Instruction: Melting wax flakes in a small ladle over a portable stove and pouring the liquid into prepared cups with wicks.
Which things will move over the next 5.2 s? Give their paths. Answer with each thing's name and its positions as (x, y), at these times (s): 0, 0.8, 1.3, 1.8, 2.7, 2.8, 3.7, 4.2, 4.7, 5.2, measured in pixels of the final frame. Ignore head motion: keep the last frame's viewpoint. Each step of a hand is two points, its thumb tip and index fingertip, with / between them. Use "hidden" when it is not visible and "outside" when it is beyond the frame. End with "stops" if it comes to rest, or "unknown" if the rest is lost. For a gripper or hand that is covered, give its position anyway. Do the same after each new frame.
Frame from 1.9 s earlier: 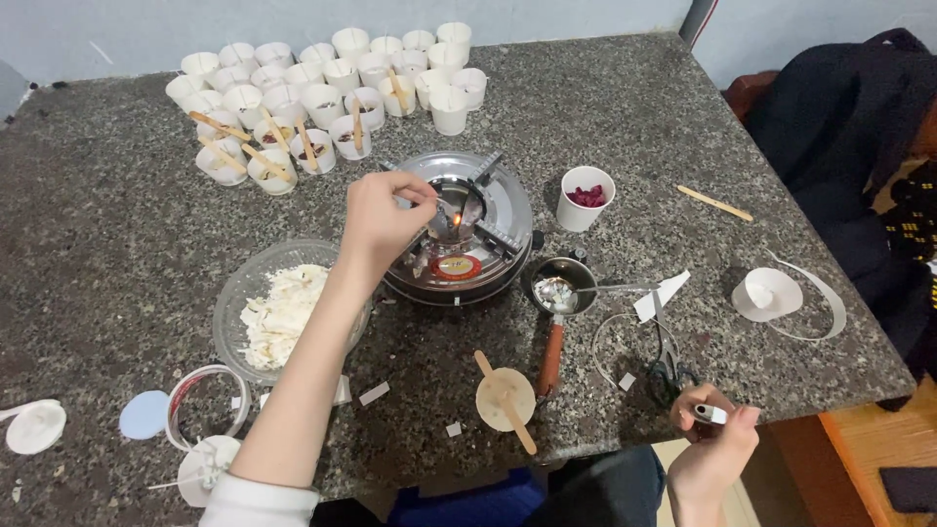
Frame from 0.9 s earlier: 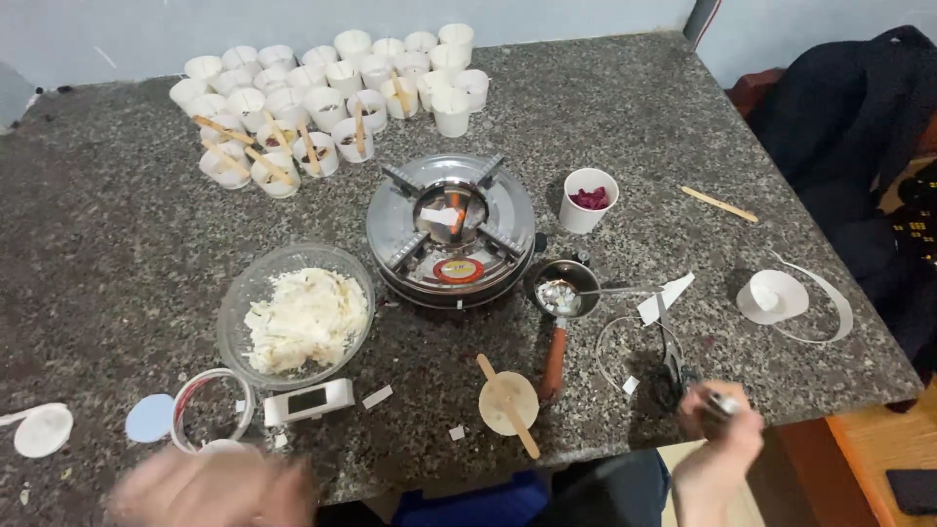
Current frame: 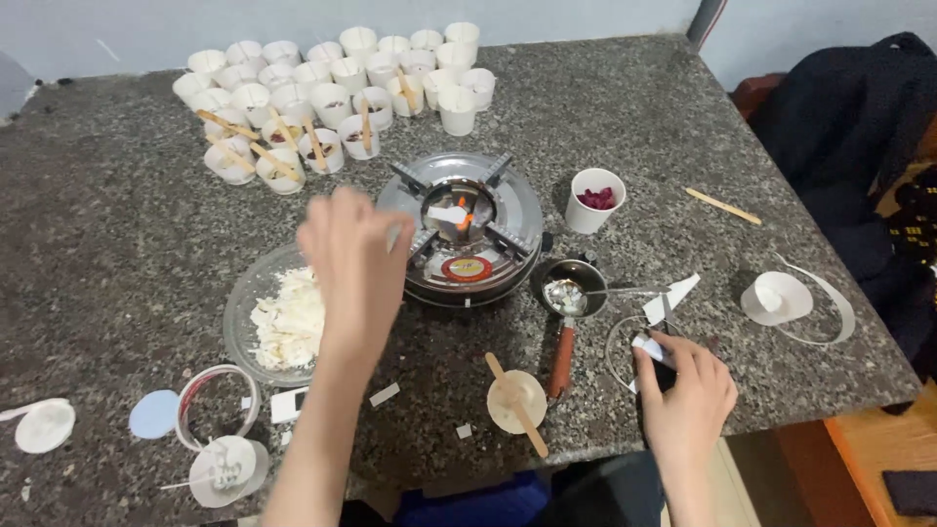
white lighter: (653, 350) (664, 331) stops
black-handled scissors: (669, 321) (669, 321) (669, 321) (695, 357) (665, 188) (554, 173) (454, 188) (530, 189) (523, 184) (510, 201)
left hand: (407, 225)/(407, 226) (435, 412)/(419, 451) (430, 422)/(431, 422) (428, 425)/(431, 424) (429, 427)/(431, 425) (429, 426)/(431, 423) (427, 427)/(424, 420) stops
right hand: (640, 351)/(654, 337) (714, 346)/(700, 326) (658, 393)/(675, 396) (706, 381)/(733, 386) (692, 227)/(714, 176) (585, 200)/(592, 143) (477, 181)/(503, 151) (545, 200)/(560, 169) (544, 196)/(565, 166) (528, 214)/(559, 188)

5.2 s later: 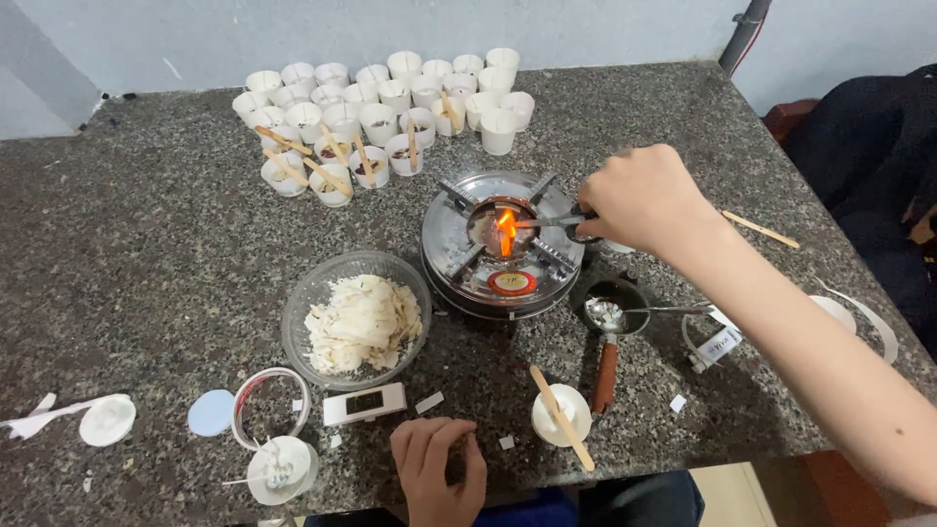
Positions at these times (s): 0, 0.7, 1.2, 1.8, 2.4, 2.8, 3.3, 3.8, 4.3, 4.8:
black-handled scissors: (565, 222) (567, 222) (576, 223) (729, 329) stops
small metal ladle with wooden handle: (615, 316) (615, 316) (615, 316) (615, 316) (615, 316) (615, 316) (615, 316) (615, 316) (628, 302) (571, 240)
metal spoon: (646, 309) (646, 309) (646, 309) (646, 309) (646, 309) (646, 309) (646, 309) (646, 309) (667, 312) (608, 247)
left hand: (473, 435)/(472, 428) (474, 433)/(473, 428) (474, 434)/(473, 428) (478, 306)/(468, 286) (466, 276)/(455, 267) (452, 273)/(448, 271) (454, 272)/(450, 270) (479, 290)/(485, 274) (560, 455)/(519, 387) (547, 375)/(549, 349)
right hand: (577, 235)/(607, 210) (577, 230)/(604, 210) (589, 240)/(618, 217) (728, 345)/(750, 350) (558, 338)/(567, 348) (515, 335)/(535, 346) (518, 332)/(541, 349) (606, 382)/(632, 400) (632, 371)/(640, 391) (577, 317)/(598, 340)

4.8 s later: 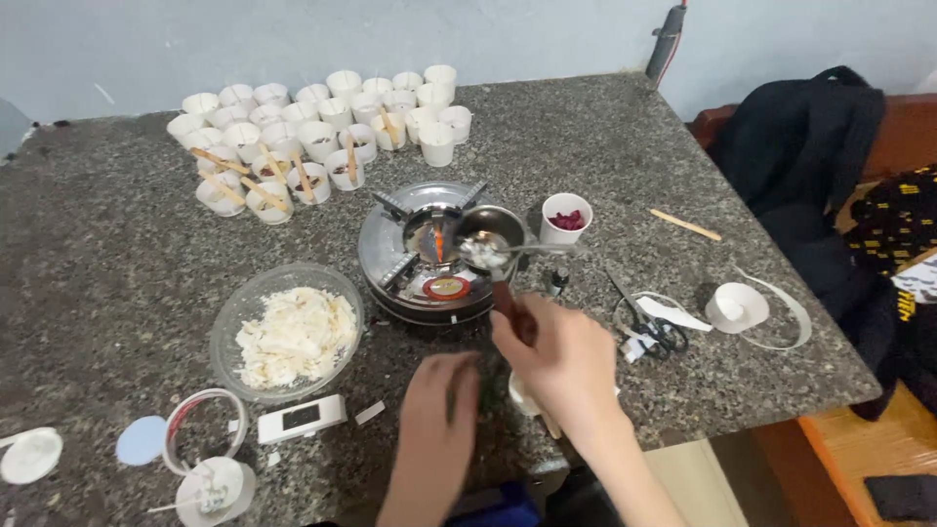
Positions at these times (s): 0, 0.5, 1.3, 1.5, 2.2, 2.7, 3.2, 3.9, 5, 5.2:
small metal ladle with wooden handle: (490, 244) (438, 234) stops
metal spoon: (520, 249) (464, 245) (467, 221) (456, 214) (460, 222) (460, 220) (463, 223) (455, 234) (463, 220) (458, 232)
left hand: (471, 376)/(475, 351) (447, 272)/(459, 275) (418, 273)/(428, 305) (421, 279)/(437, 293) (419, 284)/(425, 311) (419, 281)/(437, 285) (416, 282)/(442, 269) stops
right hand: (495, 317)/(518, 338) (436, 303)/(458, 302) (495, 216)/(482, 213) (491, 211)/(473, 207) (491, 225)/(478, 223) (503, 203)/(479, 211) (503, 210)/(481, 217) (487, 221)/(472, 227) (496, 210)/(479, 217) (492, 212)/(473, 221)

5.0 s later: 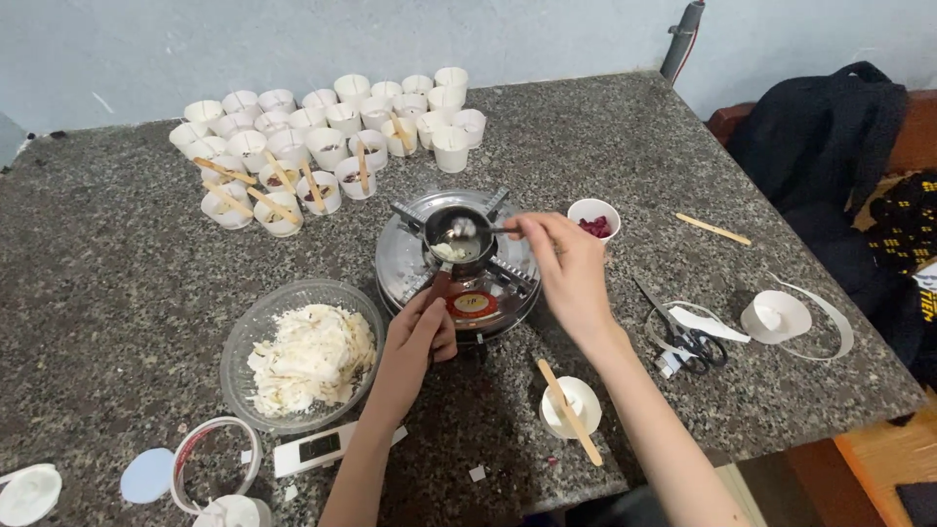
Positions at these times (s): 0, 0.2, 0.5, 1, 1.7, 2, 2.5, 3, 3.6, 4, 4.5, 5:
metal spoon: (492, 231) (486, 244) (498, 231) (492, 238) (493, 241) (493, 243) (504, 226) (493, 233) (494, 215) (493, 210) (494, 223) (502, 220)
left hand: (439, 300)/(466, 285) (442, 302)/(467, 288) (444, 302)/(473, 292) (442, 301)/(470, 297) (441, 302)/(471, 298) (444, 303)/(470, 291) (445, 304)/(463, 288) (445, 305)/(464, 305) stops
right hand: (528, 221)/(508, 227) (522, 222)/(501, 232) (543, 219)/(520, 224) (528, 233)/(510, 241) (533, 232)/(514, 241) (536, 220)/(514, 234) (539, 208)/(521, 222) (530, 216)/(507, 225) (537, 196)/(521, 202) (530, 187)/(516, 200) (542, 194)/(524, 211) (554, 202)/(531, 215)

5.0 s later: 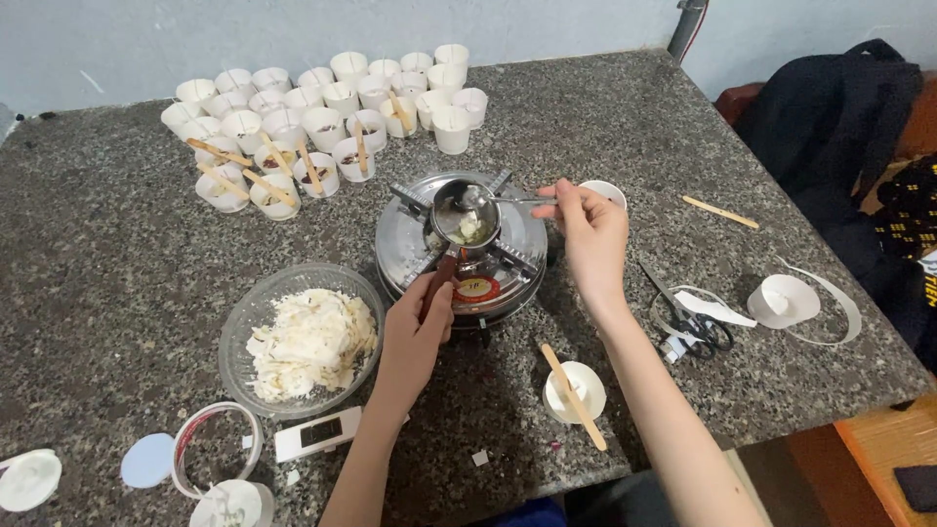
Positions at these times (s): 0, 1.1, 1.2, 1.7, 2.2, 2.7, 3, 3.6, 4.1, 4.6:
metal spoon: (505, 201) (491, 224) (498, 218) (503, 210) (501, 219) (496, 224) (493, 219) (481, 214) (495, 208) (499, 213)
right hand: (560, 182)/(535, 195) (530, 203)/(513, 214) (537, 203)/(520, 212) (545, 194)/(526, 206) (544, 197)/(526, 211) (515, 213)/(511, 223) (509, 216)/(508, 221) (489, 222)/(491, 220) (522, 200)/(511, 207) (542, 191)/(519, 203)

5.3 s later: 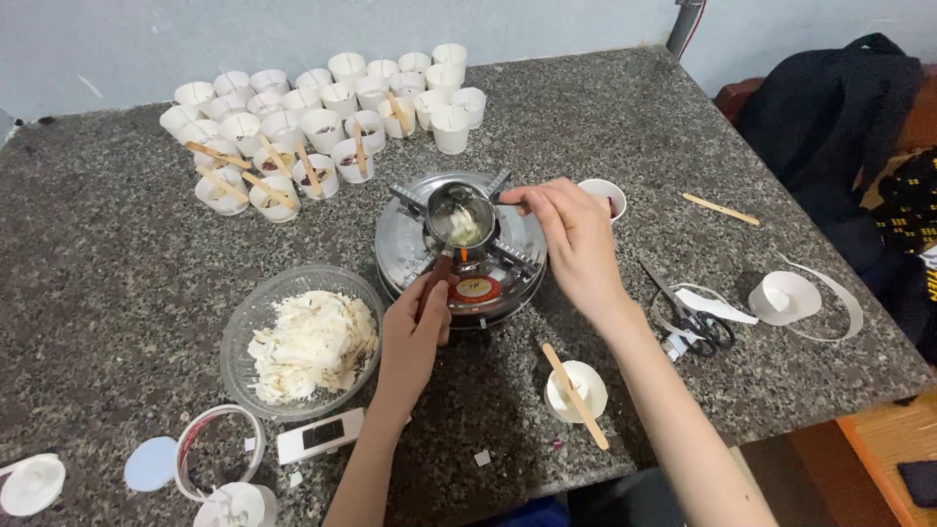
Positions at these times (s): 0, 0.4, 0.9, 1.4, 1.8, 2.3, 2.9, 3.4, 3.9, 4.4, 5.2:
metal spoon: (488, 203) (499, 217) (490, 207) (497, 213) (487, 203) (499, 217) (495, 197) (501, 212) (492, 202) (491, 218) (487, 231)
right hand: (534, 190)/(504, 195) (537, 185)/(510, 204) (534, 189)/(504, 200) (539, 180)/(515, 203) (533, 187)/(505, 195) (541, 183)/(515, 206) (534, 188)/(511, 192) (536, 185)/(519, 207) (538, 189)/(507, 195) (535, 196)/(509, 210) (523, 213)/(498, 227)

